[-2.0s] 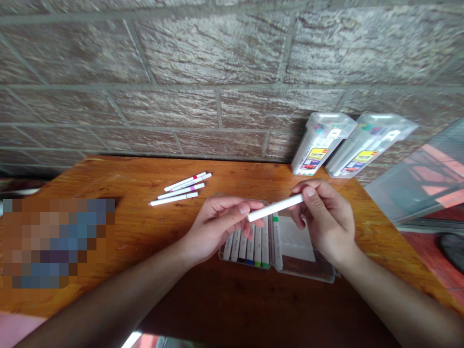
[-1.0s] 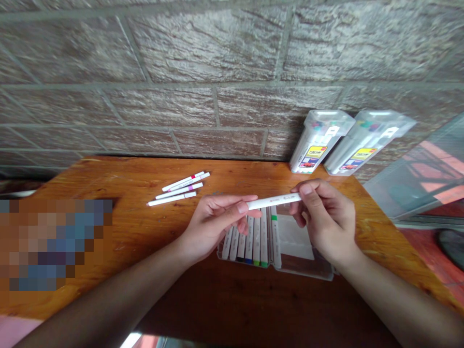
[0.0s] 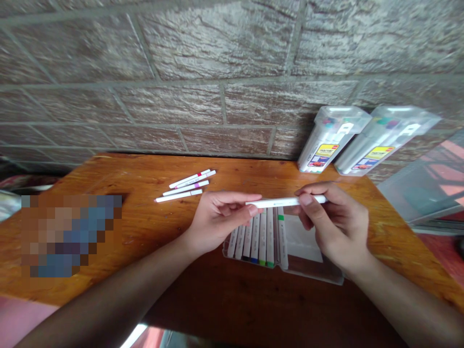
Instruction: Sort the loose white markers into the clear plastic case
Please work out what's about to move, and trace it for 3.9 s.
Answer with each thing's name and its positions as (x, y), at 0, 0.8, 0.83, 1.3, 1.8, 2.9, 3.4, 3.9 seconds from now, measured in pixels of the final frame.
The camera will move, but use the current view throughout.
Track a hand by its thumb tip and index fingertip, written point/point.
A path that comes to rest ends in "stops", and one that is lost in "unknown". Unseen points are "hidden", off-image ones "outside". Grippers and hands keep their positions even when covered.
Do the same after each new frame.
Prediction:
white marker: (286, 202) (284, 203) (284, 203) (284, 206) (280, 202) (278, 205) (276, 207) (276, 215)
left hand: (263, 211)/(262, 197) (256, 201)/(261, 200) (256, 201)/(261, 201) (261, 207)/(260, 205) (264, 208)/(260, 201) (262, 208)/(265, 203) (262, 207)/(261, 206) (268, 220)/(268, 214)
right hand: (300, 197)/(298, 199) (296, 198)/(295, 203) (296, 199)/(295, 203) (294, 201)/(294, 205) (289, 195)/(290, 206) (286, 200)/(283, 211) (282, 204)/(279, 209) (268, 221)/(273, 216)

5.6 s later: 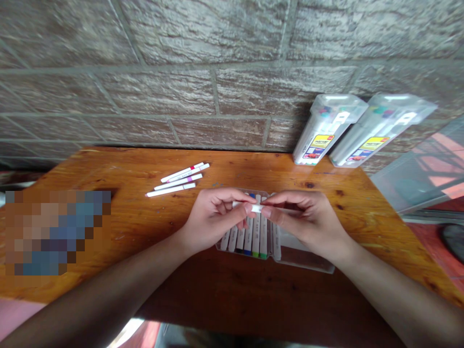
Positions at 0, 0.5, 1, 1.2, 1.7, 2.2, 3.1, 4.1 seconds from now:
white marker: (265, 210) (264, 204) (263, 198) (263, 196) (262, 193) (262, 193) (262, 183) (269, 185)
left hand: (258, 207)/(258, 206) (247, 195)/(249, 194) (239, 186)/(241, 186) (237, 184)/(240, 185) (231, 179)/(239, 178) (232, 179)/(239, 179) (231, 182)/(244, 176) (240, 191)/(248, 181)
right hand: (259, 217)/(260, 210) (263, 211)/(261, 202) (275, 199)/(267, 194) (279, 196)/(269, 191) (286, 197)/(272, 186) (283, 196)/(272, 188) (284, 179)/(277, 176) (287, 175)/(284, 182)

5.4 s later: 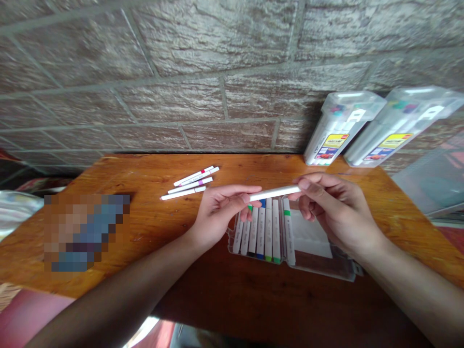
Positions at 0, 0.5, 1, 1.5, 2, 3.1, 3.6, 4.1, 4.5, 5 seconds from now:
white marker: (280, 191) (278, 200) (277, 205) (278, 212) (280, 212) (277, 202) (276, 200) (274, 196) stops
left hand: (251, 196)/(260, 188) (263, 202)/(263, 194) (268, 210)/(265, 203) (272, 217)/(270, 212) (271, 218)/(274, 212) (255, 194)/(261, 194) (253, 191)/(257, 189) (248, 188)/(254, 187) (246, 186)/(252, 184) (246, 185)/(253, 183)
right hand: (299, 182)/(296, 187) (282, 202)/(283, 202) (276, 209)/(280, 207) (271, 222)/(278, 216) (272, 218)/(279, 217) (280, 202)/(271, 196) (280, 205)/(273, 196) (291, 199)/(280, 191) (298, 196)/(283, 186) (300, 202)/(282, 188)

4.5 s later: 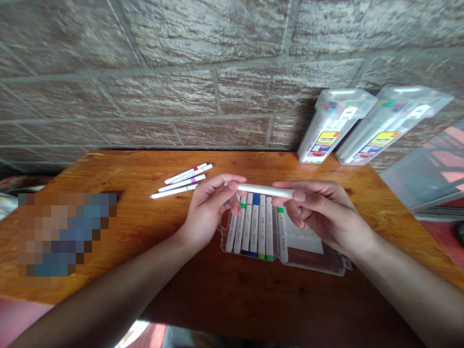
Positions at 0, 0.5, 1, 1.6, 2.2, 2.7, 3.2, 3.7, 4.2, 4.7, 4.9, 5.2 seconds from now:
left hand: (239, 183)/(246, 181) (239, 182)/(246, 180) (242, 181)/(248, 180) (242, 191)/(260, 178) (251, 199)/(266, 178) (250, 199)/(262, 181) (247, 191)/(255, 182) (255, 195)/(257, 184) (250, 190)/(252, 188) (257, 193)/(257, 193) (260, 198)/(256, 194) (262, 203)/(254, 196)
right hand: (291, 193)/(277, 183) (293, 199)/(276, 184) (290, 185)/(282, 180) (296, 178)/(290, 175) (296, 175)/(292, 176) (297, 175)/(293, 175) (299, 175)/(293, 176) (298, 177)/(294, 177) (296, 180)/(292, 181) (284, 188)/(283, 189) (283, 189)/(281, 191) (276, 197)/(277, 198)

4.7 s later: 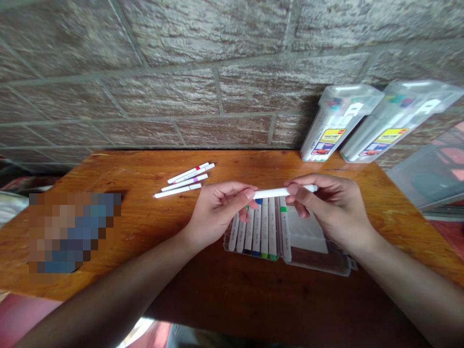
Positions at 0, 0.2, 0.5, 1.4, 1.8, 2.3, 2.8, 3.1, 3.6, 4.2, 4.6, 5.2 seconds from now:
white marker: (277, 192) (276, 193) (274, 196) (279, 210) (276, 210) (274, 206) (270, 202) (269, 199) (267, 193) (266, 185) (267, 182) (267, 180)
left hand: (259, 192)/(259, 192) (263, 197)/(258, 193) (265, 202)/(256, 195) (266, 215)/(272, 212) (264, 212)/(269, 208) (259, 202)/(264, 202) (252, 195)/(257, 193) (248, 192)/(255, 190) (243, 185)/(247, 183) (238, 181)/(242, 177) (238, 182)/(242, 177) (233, 178)/(248, 174)
right hand: (287, 187)/(286, 188) (286, 188)/(284, 190) (279, 196)/(280, 197) (266, 219)/(277, 219) (267, 216)/(274, 219) (268, 215)/(275, 220) (270, 215)/(271, 213) (270, 208)/(283, 219) (277, 201)/(289, 217) (294, 186)/(287, 180) (298, 183)/(290, 175) (301, 174)/(293, 171)

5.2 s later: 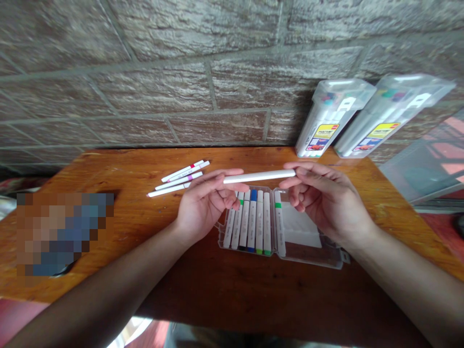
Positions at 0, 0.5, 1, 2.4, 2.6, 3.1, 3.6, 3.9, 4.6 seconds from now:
white marker: (260, 176) (263, 177) (267, 178) (266, 194) (268, 198) (272, 202) (270, 200) (268, 197) (266, 195)
left hand: (226, 175)/(241, 171) (231, 182)/(246, 171) (235, 184)/(247, 172) (258, 202)/(253, 196) (259, 204)/(255, 199) (261, 212)/(260, 205) (258, 207)/(256, 201) (258, 203)/(255, 197) (256, 200)/(251, 196)
right hand: (294, 170)/(286, 166) (293, 167)/(286, 164) (294, 168)/(287, 166) (266, 198)/(273, 196) (263, 203)/(273, 201) (260, 210)/(272, 202) (261, 206)/(271, 204) (261, 203)/(271, 200) (263, 202)/(267, 196)

